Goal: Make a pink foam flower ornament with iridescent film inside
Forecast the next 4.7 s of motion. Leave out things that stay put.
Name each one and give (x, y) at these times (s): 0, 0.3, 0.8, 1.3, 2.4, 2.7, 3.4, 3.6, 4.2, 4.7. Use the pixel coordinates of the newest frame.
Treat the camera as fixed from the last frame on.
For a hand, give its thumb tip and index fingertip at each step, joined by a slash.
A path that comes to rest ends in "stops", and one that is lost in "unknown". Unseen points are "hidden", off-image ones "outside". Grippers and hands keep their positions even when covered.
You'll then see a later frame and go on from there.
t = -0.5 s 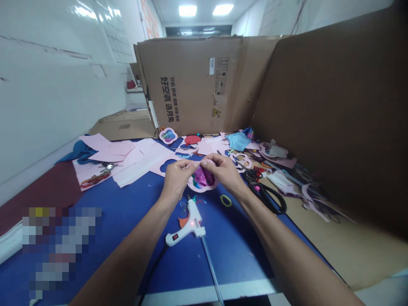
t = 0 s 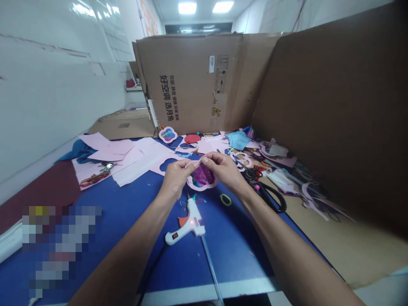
pink foam flower outline ring: (202, 176) (193, 167) (190, 167) (190, 165) (190, 165) (194, 168) (195, 172) (199, 175) (202, 180) (203, 182)
iridescent purple and teal film: (202, 175) (193, 167) (190, 165) (190, 164) (190, 164) (194, 168) (195, 171) (199, 175) (202, 180) (203, 182)
left hand: (201, 163)/(199, 166) (190, 156)/(187, 159) (187, 155)/(184, 160) (185, 155)/(182, 158) (184, 155)/(183, 159) (191, 158)/(188, 163) (191, 160)/(189, 164) (198, 163)/(194, 167) (203, 168)/(197, 172) (204, 169)/(198, 172)
right hand: (201, 159)/(203, 164) (205, 156)/(207, 166) (199, 162)/(203, 170) (196, 168)/(203, 172) (193, 177)/(197, 170) (197, 167)/(199, 166) (201, 163)/(203, 165) (198, 164)/(201, 163) (198, 166)/(203, 168) (198, 168)/(203, 170)

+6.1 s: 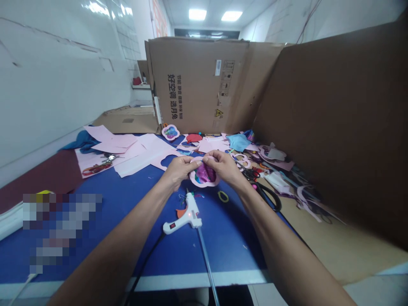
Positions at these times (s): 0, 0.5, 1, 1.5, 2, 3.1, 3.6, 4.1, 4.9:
pink foam flower outline ring: (205, 173) (209, 167) (209, 166) (208, 167) (209, 166) (203, 177) (198, 165) (192, 158) (192, 157)
iridescent purple and teal film: (205, 173) (209, 167) (209, 166) (208, 167) (209, 166) (203, 176) (198, 164) (192, 158) (192, 156)
left hand: (206, 163)/(201, 166) (207, 171)/(201, 169) (203, 170)/(202, 169) (204, 167)/(199, 170) (205, 168)/(200, 168) (204, 164)/(200, 165) (195, 154)/(190, 158) (188, 149)/(183, 154) (188, 148)/(182, 153)
right hand: (202, 158)/(205, 162) (209, 153)/(211, 159) (210, 154)/(211, 159) (209, 154)/(211, 159) (209, 154)/(212, 158) (199, 162)/(202, 166) (209, 150)/(212, 161) (203, 157)/(207, 164) (199, 164)/(204, 167)

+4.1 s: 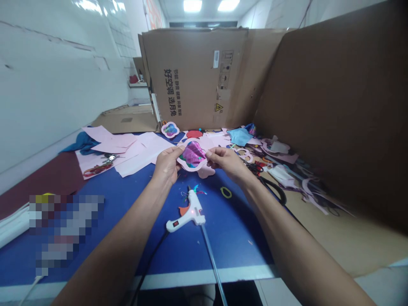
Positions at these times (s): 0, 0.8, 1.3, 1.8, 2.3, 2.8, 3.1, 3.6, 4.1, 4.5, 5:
pink foam flower outline ring: (193, 155) (193, 153) (191, 153) (193, 155) (200, 163) (205, 159) (206, 157) (221, 152) (226, 176) stops
iridescent purple and teal film: (193, 155) (192, 152) (192, 153) (194, 155) (200, 162) (205, 159) (206, 159) (198, 153) (192, 147) (199, 150) (206, 152)
solid pink foam flower backing: hidden hidden hidden hidden hidden (203, 166) (203, 166) (197, 152) (191, 146) (197, 148) (190, 149)
left hand: (188, 146)/(183, 151) (187, 144)/(182, 150) (186, 144)/(182, 149) (189, 146)/(187, 150) (198, 152)/(194, 157) (193, 149)/(193, 155) (201, 158)/(200, 157) (192, 155)/(190, 154) (187, 151)/(184, 151) (192, 152)/(189, 153) (187, 150)/(184, 152)
right hand: (204, 153)/(208, 160) (200, 160)/(205, 163) (205, 153)/(208, 149) (202, 156)/(205, 154) (202, 154)/(206, 149) (210, 147)/(213, 153) (213, 145)/(217, 154) (225, 141)/(225, 146) (205, 152)/(209, 155) (201, 156)/(208, 157) (216, 151)/(217, 152)

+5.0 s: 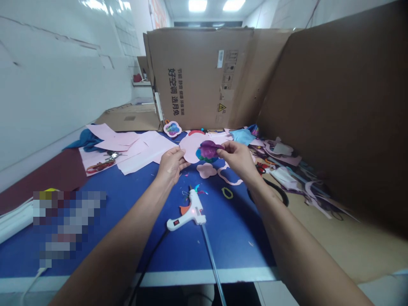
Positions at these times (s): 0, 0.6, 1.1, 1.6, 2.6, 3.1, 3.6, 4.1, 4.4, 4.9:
iridescent purple and teal film: (208, 152) (212, 162) (207, 174) (199, 156) (200, 155) (205, 157) (205, 158) (204, 164) stops
solid pink foam flower backing: (193, 148) (201, 160) (206, 164) (201, 156) (199, 153) (204, 158) (204, 159) (204, 164) stops
left hand: (189, 149)/(186, 151) (198, 155)/(197, 159) (211, 162)/(207, 165) (197, 149)/(193, 155) (200, 149)/(195, 150) (205, 155)/(199, 154) (205, 155)/(198, 155) (204, 154)/(199, 157) (202, 151)/(199, 158) (207, 157)/(203, 158)
right hand: (218, 150)/(219, 152) (213, 158)/(210, 158) (213, 162)/(210, 162) (216, 148)/(218, 152) (206, 150)/(211, 155) (213, 148)/(217, 153) (209, 149)/(212, 146) (204, 154)/(210, 157) stops

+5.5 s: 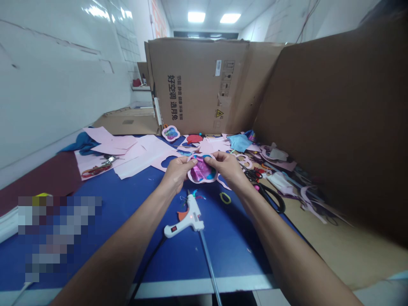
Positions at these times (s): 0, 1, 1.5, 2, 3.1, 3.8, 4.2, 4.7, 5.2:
pink foam flower outline ring: (226, 182) (226, 182) (226, 182) (228, 183) (230, 167) (223, 158) hidden (213, 156) (213, 163)
iridescent purple and teal film: (202, 169) (201, 168) (195, 163) hidden (195, 164) (199, 166) (206, 173) (212, 181) (208, 180)
solid pink foam flower backing: (202, 169) (201, 168) (196, 163) hidden (196, 164) (200, 167) (207, 174) (214, 182) (210, 180)
left hand: (203, 159)/(199, 164) (201, 158)/(197, 164) (193, 155)/(189, 160) unknown
right hand: (203, 158)/(208, 162) (209, 156)/(212, 160) (235, 169)/(234, 167) (232, 173)/(232, 172) (234, 159)/(235, 160) (234, 148)/(239, 150) (230, 146)/(235, 149) (222, 149)/(224, 146) (220, 157)/(217, 150)

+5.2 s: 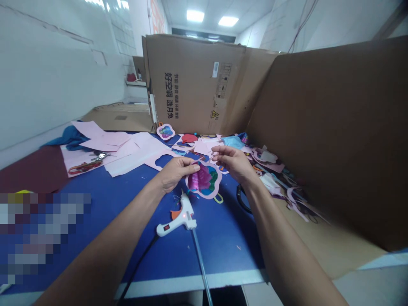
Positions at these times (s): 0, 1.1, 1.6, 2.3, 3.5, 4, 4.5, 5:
pink foam flower outline ring: (212, 163) (217, 154) (210, 162) (209, 156) (205, 156) (198, 167) (197, 172) (201, 172)
iridescent purple and teal film: (203, 179) (183, 162) (188, 164) (194, 168) (175, 152) (184, 159) (197, 174) (201, 173)
solid pink foam flower backing: (204, 180) (183, 162) (188, 164) (195, 169) (176, 152) (185, 159) (197, 175) (201, 175)
left hand: (204, 168)/(200, 173) (181, 155)/(179, 158) (186, 156)/(182, 160) (195, 160)/(191, 164) (170, 147)/(169, 146) (183, 152)/(178, 159) (200, 164)/(196, 167) (202, 164)/(198, 168)
right hand: (214, 157)/(212, 150) (226, 147)/(228, 149) (214, 155)/(216, 157) (213, 150)/(210, 157) (218, 151)/(219, 154) (215, 159)/(217, 164) (203, 161)/(208, 165) (205, 158)/(212, 162)

